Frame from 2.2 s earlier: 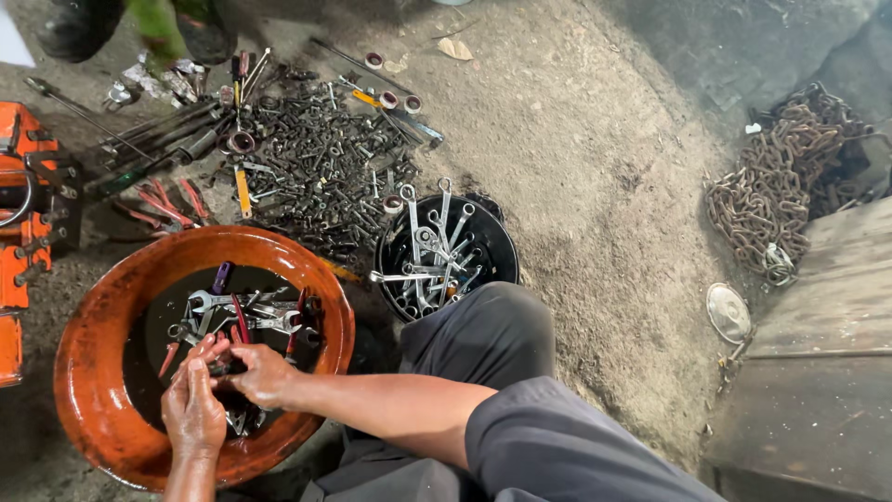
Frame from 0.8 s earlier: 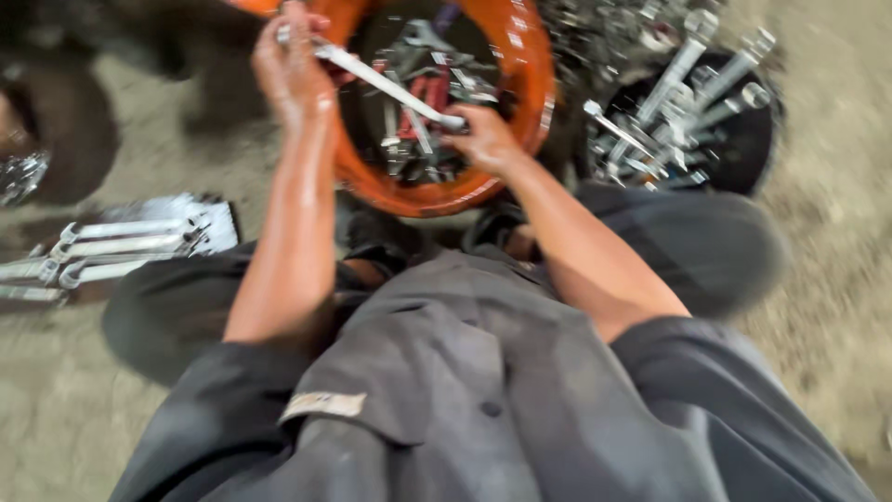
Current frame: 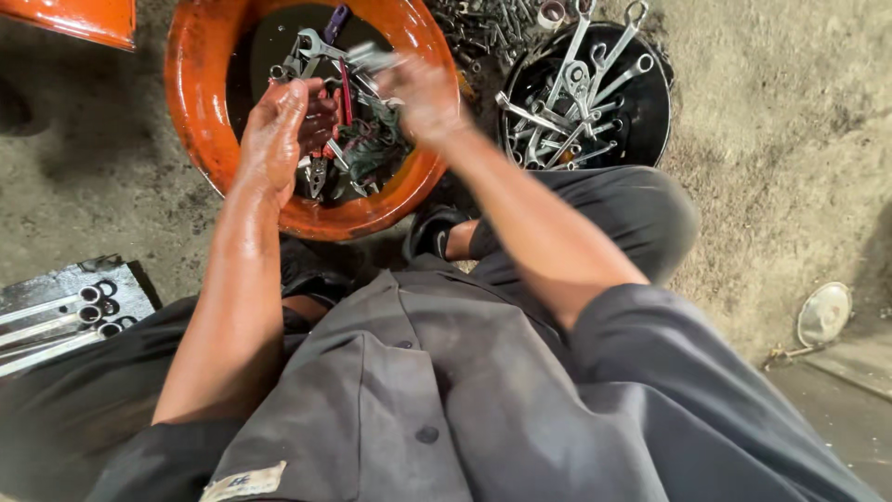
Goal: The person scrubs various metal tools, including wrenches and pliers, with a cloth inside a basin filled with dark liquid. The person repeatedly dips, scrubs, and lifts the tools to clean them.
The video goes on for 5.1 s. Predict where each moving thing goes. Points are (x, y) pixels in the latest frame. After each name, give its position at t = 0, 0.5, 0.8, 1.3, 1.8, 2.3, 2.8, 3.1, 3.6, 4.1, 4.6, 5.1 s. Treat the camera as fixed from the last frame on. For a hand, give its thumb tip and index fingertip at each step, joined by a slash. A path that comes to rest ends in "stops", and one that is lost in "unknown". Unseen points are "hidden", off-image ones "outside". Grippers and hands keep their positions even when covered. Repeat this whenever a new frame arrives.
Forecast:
long silver ring wrench: (371, 60) (591, 32) (564, 85) stops
long silver ring wrench: hidden (305, 126) (305, 126) (303, 129) (266, 99) (288, 95) (316, 89) (270, 125) (291, 146) (307, 138) (318, 144) (320, 83)
dark green cloth: (374, 145) (374, 145) (374, 145) (366, 185) (381, 140) (377, 122) (372, 104) (369, 93) (342, 82) (330, 69) (317, 81) (326, 37)
left hand: (295, 91)/(315, 95) (241, 97)/(250, 108) (284, 140)/(286, 145) (309, 130)/(297, 129) (284, 109)/(288, 109) (315, 95)/(323, 99) (314, 113)/(339, 121) (234, 95)/(276, 81) (256, 112)/(300, 103) (276, 96)/(314, 90) (287, 102)/(329, 111) (354, 149)/(367, 161)
right hand: (395, 90)/(383, 79) (560, 43)/(561, 38) (407, 116)/(396, 85) (369, 191)/(367, 167) (380, 137)/(363, 108) (279, 47)/(282, 20) (371, 47)/(369, 46) (361, 57)/(352, 58) (326, 47)/(313, 54) (304, 33)/(298, 58) (280, 72)/(290, 82) (273, 29)/(283, 28)

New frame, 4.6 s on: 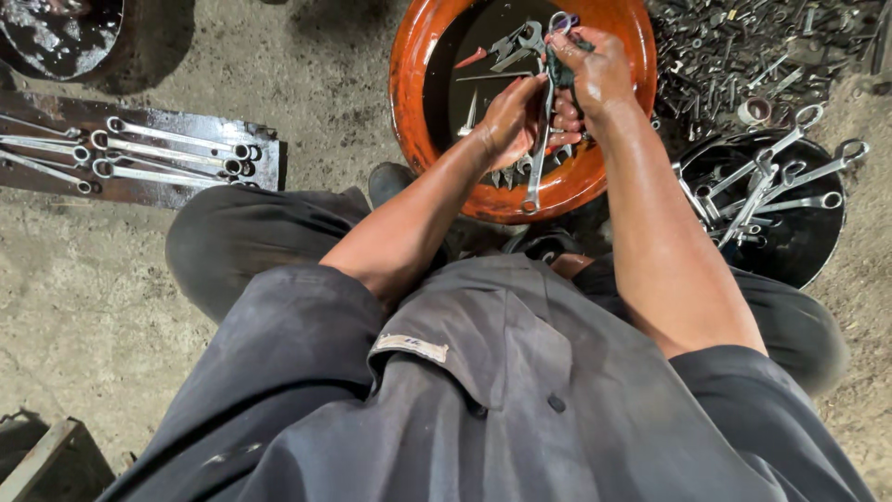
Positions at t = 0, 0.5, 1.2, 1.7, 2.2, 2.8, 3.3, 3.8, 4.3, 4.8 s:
long silver ring wrench: (545, 119) (574, 65) (582, 56) (539, 55) (496, 53) (520, 59) (544, 72) (531, 98) (558, 57) (567, 43)
dark green cloth: (562, 63) (596, 25) (606, 17) (544, 113) (530, 132) (559, 139) (564, 92) (538, 136) (557, 88) (566, 74)
left hand: (540, 71)/(569, 95) (556, 135)/(559, 151) (555, 142)/(546, 150) (538, 88)/(529, 104) (487, 33)/(504, 51) (511, 45)/(525, 55) (533, 86)/(539, 78) (533, 95)/(525, 71) (512, 72)/(526, 73) (545, 100)/(554, 65)
right hand: (556, 45)/(555, 56) (576, 6)/(576, 8) (599, 4)/(593, 14) (536, 111)/(540, 104) (530, 140)/(525, 125) (579, 95)/(568, 103) (582, 52)/(567, 28) (556, 83)/(553, 57) (553, 26)/(541, 27) (591, 13)/(567, 44)

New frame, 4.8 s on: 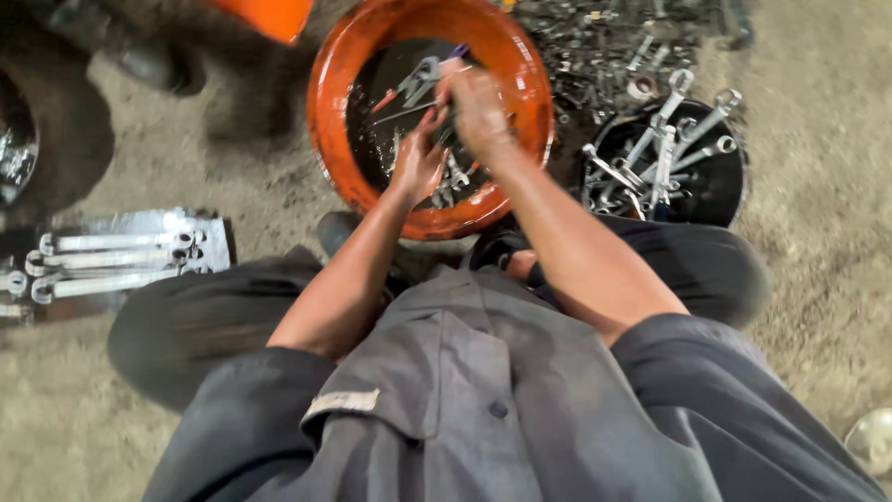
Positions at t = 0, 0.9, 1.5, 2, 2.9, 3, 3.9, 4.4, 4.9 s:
long silver ring wrench: (449, 94) (455, 60) (415, 67) (670, 61) (678, 115) stops
dark green cloth: (450, 119) (468, 144) (480, 162) (490, 176) (469, 167) (477, 173) (476, 194) (500, 191) (470, 164)
red-handled groove-joint pliers: (453, 119) (453, 119) (453, 119) (453, 119) (453, 119) (469, 110) (476, 141) (492, 137) (416, 91)
left hand: (451, 140)/(450, 109) (402, 49)/(396, 44) (437, 86)/(436, 93) (423, 117)/(415, 116) (437, 155)/(433, 152) (451, 161)/(447, 155) (478, 189)/(464, 183) (464, 151)/(487, 89) (418, 106)/(410, 101)
right hand: (452, 66)/(444, 94) (453, 158)/(459, 125) (465, 138)/(457, 134) (650, 111)/(661, 89) (483, 180)/(485, 153) (482, 179)/(485, 159) (478, 153)/(473, 177) (488, 157)/(483, 165) (476, 146)/(475, 133)

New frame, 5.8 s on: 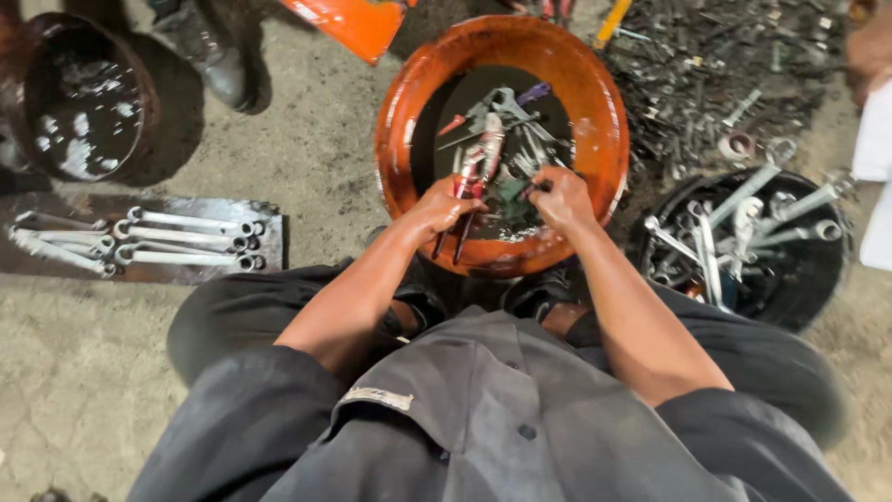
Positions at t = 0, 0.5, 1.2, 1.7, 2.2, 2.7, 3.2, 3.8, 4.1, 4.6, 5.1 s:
dark green cloth: (516, 198) (490, 161) (531, 156) (538, 139) (565, 149) (540, 198) stops
red-handled groove-joint pliers: (471, 184) (445, 221) (500, 205) (509, 217) (510, 195) (502, 167) (505, 154) (501, 158) (505, 160) (513, 155) (515, 147)
left hand: (479, 205)/(481, 196) (464, 208)/(469, 203) (514, 208)/(517, 187) (516, 221)/(522, 201) (513, 216)/(519, 185) (506, 190)/(502, 175) (488, 157)/(479, 175) (482, 156)/(473, 169) (496, 162)/(497, 163) (504, 167)/(493, 174) (490, 167)/(484, 177)
right hand: (522, 198)/(527, 187) (476, 153)/(493, 138) (524, 173)/(530, 168) (526, 151)/(536, 152) (565, 139)/(566, 141) (529, 188)/(513, 199) (538, 184)/(529, 203) (533, 186)/(530, 205) (508, 197)/(504, 202) (539, 162)/(537, 176) (546, 162)/(544, 184)

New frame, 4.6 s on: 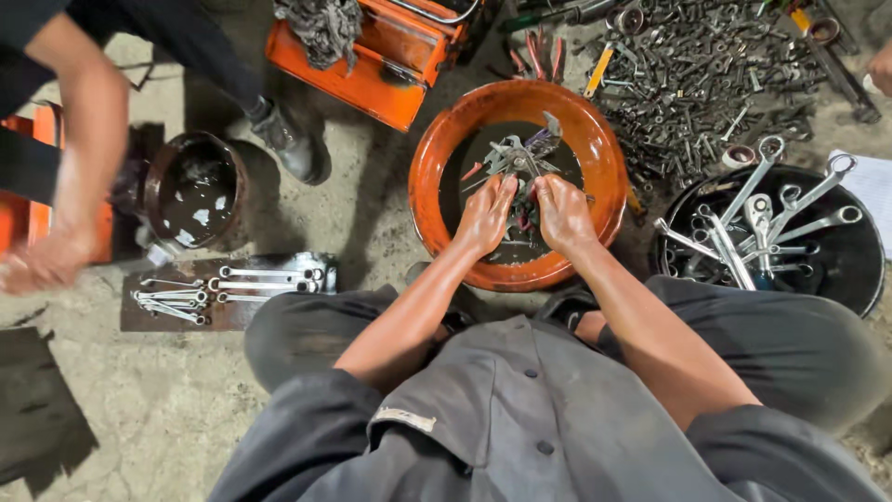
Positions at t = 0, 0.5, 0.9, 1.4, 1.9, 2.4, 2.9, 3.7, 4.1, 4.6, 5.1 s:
dark green cloth: (525, 209) (525, 209) (525, 209) (525, 209) (525, 209) (529, 192) (541, 202) (529, 178) (477, 156) (473, 158) (552, 156)
red-handled groove-joint pliers: (520, 170) (521, 164) (519, 162) (506, 182) (500, 191) (477, 189) (486, 196) (501, 190) (504, 200) (505, 199) (497, 180)
left hand: (510, 179)/(504, 189) (499, 182)/(496, 194) (499, 175)/(495, 187) (494, 188)/(489, 198) (492, 175)/(498, 187) (478, 168)/(486, 195) (477, 170)/(502, 196) (479, 163)/(505, 182) (492, 165)/(509, 191) (493, 167)/(509, 191) (476, 160)/(504, 176)
right hand: (543, 173)/(546, 188) (549, 173)/(552, 194) (532, 175)/(533, 192) (520, 190)/(523, 210) (506, 201)/(508, 212) (539, 209)/(541, 182) (554, 212)/(551, 194) (546, 178)/(548, 168) (503, 178)/(506, 169) (507, 170)/(505, 156) (570, 158)/(574, 145)

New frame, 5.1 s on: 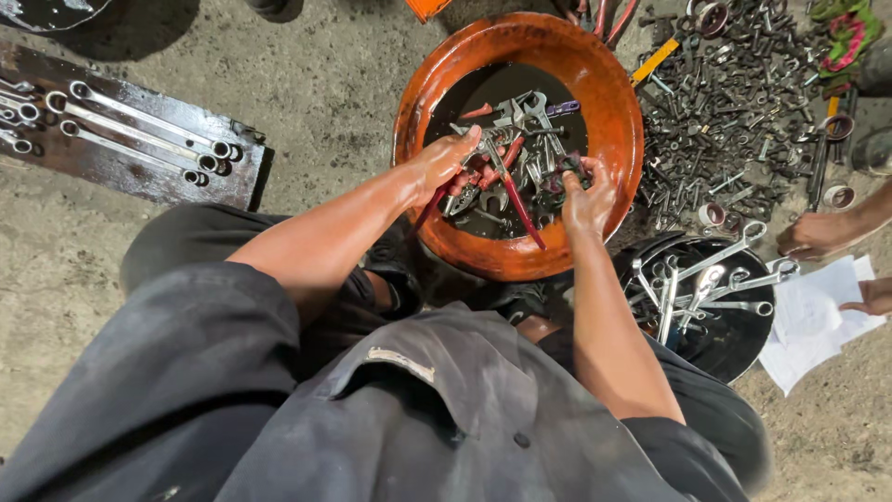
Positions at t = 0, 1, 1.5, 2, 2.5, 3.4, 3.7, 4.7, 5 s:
dark green cloth: (566, 174) (564, 159) (547, 164) (547, 164) (547, 164) (559, 187) (522, 140) (619, 131) (586, 144)
red-handled groove-joint pliers: (488, 160) (474, 175) (490, 155) (516, 126) (474, 152) (462, 182) (477, 207) (535, 147) (524, 156)
left hand: (478, 127)/(497, 158) (487, 155)/(509, 149) (489, 159)/(494, 165) (482, 135)/(485, 151) (466, 94)/(479, 113) (491, 159)/(489, 140) (500, 169)/(508, 151) (555, 126)/(569, 110) (547, 108)/(562, 118)
right hand: (565, 171)/(574, 160) (560, 160)/(574, 146) (507, 181)/(500, 194) (547, 175)/(537, 189) (502, 190)/(505, 187) (580, 187)/(568, 161) (506, 147)/(522, 118) (605, 74)/(598, 68) (588, 63)/(576, 89)

